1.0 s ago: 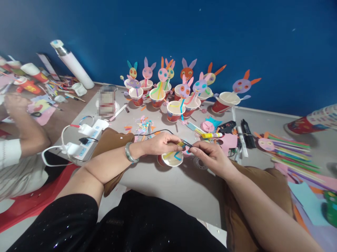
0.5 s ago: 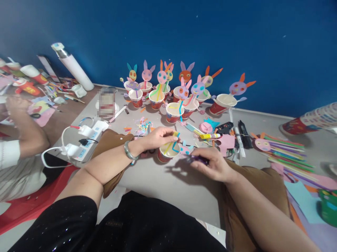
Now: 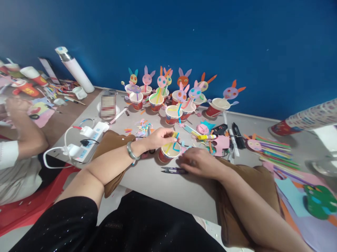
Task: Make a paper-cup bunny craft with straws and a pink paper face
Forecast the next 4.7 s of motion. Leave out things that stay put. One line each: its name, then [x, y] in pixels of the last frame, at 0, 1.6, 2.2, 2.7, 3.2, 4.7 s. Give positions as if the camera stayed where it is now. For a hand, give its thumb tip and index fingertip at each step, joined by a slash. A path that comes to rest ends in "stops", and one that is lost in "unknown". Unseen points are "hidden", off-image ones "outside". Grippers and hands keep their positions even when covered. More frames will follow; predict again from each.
yellow glue tube: [203, 137] hidden [181, 144] [184, 137] [181, 142] [187, 138]
left hand: [181, 142]/[178, 140] [181, 147]/[180, 147] [182, 145]/[176, 146] [182, 142]/[171, 145] [182, 142]/[172, 146] [181, 144]/[174, 147]

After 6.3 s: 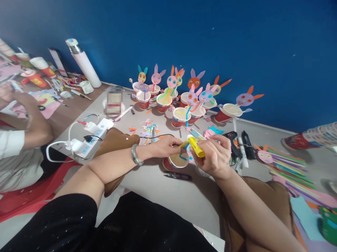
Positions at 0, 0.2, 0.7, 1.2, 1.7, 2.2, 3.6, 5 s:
yellow glue tube: [196, 147] [190, 154] [188, 155] [189, 155] [187, 153] [186, 153] [190, 153] [191, 154]
right hand: [191, 147]/[194, 149] [188, 152]/[190, 155] [187, 154]/[190, 157] [187, 152]/[190, 156] [188, 152]/[189, 156] [187, 152]/[188, 155] [187, 151]/[191, 153] [188, 153]/[190, 156]

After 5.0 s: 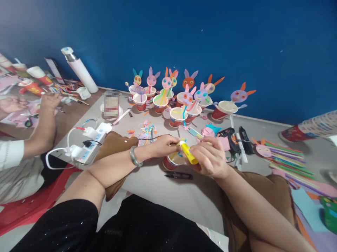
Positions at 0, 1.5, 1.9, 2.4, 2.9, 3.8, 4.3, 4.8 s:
yellow glue tube: [188, 153] hidden [191, 143] [193, 144] [196, 145] stops
pink paper bunny face with light blue ears: hidden [190, 155] [190, 155] [190, 155] [190, 144] [190, 143] [188, 143] [192, 133]
left hand: [183, 149]/[175, 151] [185, 150]/[181, 152] [185, 150]/[180, 152] [185, 150]/[180, 152] [184, 151]/[180, 153] [186, 151]/[184, 153] [187, 151]/[183, 152] [186, 146]/[179, 150]
right hand: [186, 152]/[188, 155] [196, 137]/[192, 141] [196, 142]/[191, 142] [189, 148]/[188, 147] [195, 139]/[196, 139] [194, 133]/[191, 134] [187, 145]/[190, 144] [197, 135]/[204, 132]

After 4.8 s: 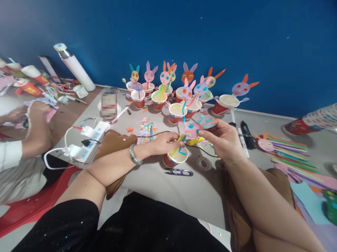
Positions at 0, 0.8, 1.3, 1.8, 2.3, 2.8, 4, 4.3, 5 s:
red paper cup with yellow and blue straws: [176, 155] [176, 155] [177, 155] [177, 155] [177, 149] [177, 147] [179, 156] [181, 150] [183, 145]
pink paper bunny face with light blue ears: [191, 129] [186, 132] [185, 134] [184, 131] [179, 126] [178, 124] [185, 132] [190, 130] [191, 129]
left hand: [186, 143]/[179, 147] [187, 144]/[182, 146] [188, 140]/[181, 146] [186, 138]/[180, 145] [183, 131]/[176, 140] [181, 130]/[175, 139] [186, 141]/[183, 146] [189, 157]/[190, 139] [184, 159]/[186, 135]
right hand: [197, 131]/[204, 127] [191, 134]/[198, 131] [190, 133]/[196, 133] [185, 140]/[189, 135] [180, 157]/[180, 135] [177, 152]/[181, 138] [181, 136]/[185, 140] [184, 134]/[188, 136] [185, 136]/[188, 133]

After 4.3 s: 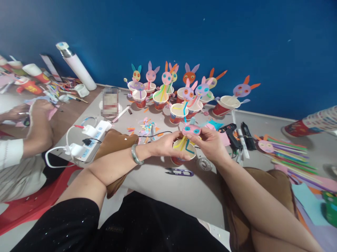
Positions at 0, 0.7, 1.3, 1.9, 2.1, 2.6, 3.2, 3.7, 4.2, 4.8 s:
red paper cup with yellow and blue straws: [183, 150] [184, 145] [175, 125] [173, 124] [174, 124] [174, 122] [176, 127] [177, 130] [177, 131] [177, 133]
pink paper bunny face with light blue ears: [192, 130] [192, 129] [177, 107] [175, 107] [175, 107] [174, 105] [178, 108] [179, 111] stops
small pink paper piece: hidden hidden hidden hidden hidden hidden hidden [173, 155] [177, 152] [185, 147]
left hand: [190, 157]/[192, 139] [185, 159]/[187, 135] [180, 137]/[175, 117] [175, 134]/[172, 116] [175, 134]/[171, 116] [174, 132]/[171, 114] [178, 137]/[174, 119] [178, 141]/[177, 121] unknown
right hand: [186, 134]/[189, 136] [186, 136]/[189, 133] [198, 125]/[199, 120] [183, 138]/[183, 138] [170, 154]/[167, 155] [150, 156]/[152, 157] [165, 161]/[168, 163] [173, 153]/[177, 158] [180, 152]/[179, 153] [189, 149]/[190, 148]

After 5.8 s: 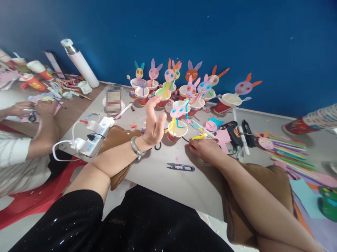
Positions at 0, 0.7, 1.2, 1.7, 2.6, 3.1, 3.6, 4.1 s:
left hand: [163, 115]/[164, 100] [192, 153]/[187, 149] [189, 153]/[186, 154] [176, 178]/[172, 178] [172, 163]/[169, 165] [158, 146]/[157, 148] [140, 135]/[141, 134] [140, 138]/[140, 136]
right hand: [190, 145]/[193, 149] [191, 147]/[195, 150] [190, 152]/[193, 155] [178, 158]/[177, 158] [183, 152]/[184, 155] [181, 154]/[181, 156] [186, 152]/[188, 152] [185, 152]/[186, 153]

